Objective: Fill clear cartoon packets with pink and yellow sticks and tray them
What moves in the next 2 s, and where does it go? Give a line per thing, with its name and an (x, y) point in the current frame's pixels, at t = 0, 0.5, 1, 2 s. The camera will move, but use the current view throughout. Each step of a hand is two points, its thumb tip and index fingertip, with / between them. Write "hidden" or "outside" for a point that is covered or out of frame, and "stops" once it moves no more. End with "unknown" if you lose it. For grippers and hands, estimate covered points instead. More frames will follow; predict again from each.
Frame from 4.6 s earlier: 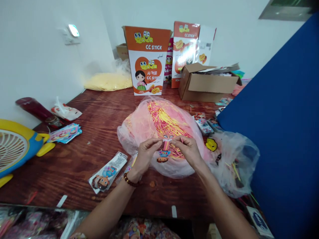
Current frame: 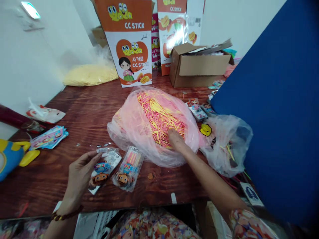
empty clear cartoon packet: (101, 167) (118, 165) (148, 164) (154, 159)
small bunch of pink and yellow sticks: hidden (169, 139) (163, 140) (165, 136)
left hand: (102, 155)/(99, 154) (121, 153)/(119, 153) (156, 151)/(153, 156) (160, 148)/(159, 151)
right hand: (171, 136)/(168, 134) (166, 137)/(165, 136) (161, 146)/(160, 148) (164, 136)/(162, 135)

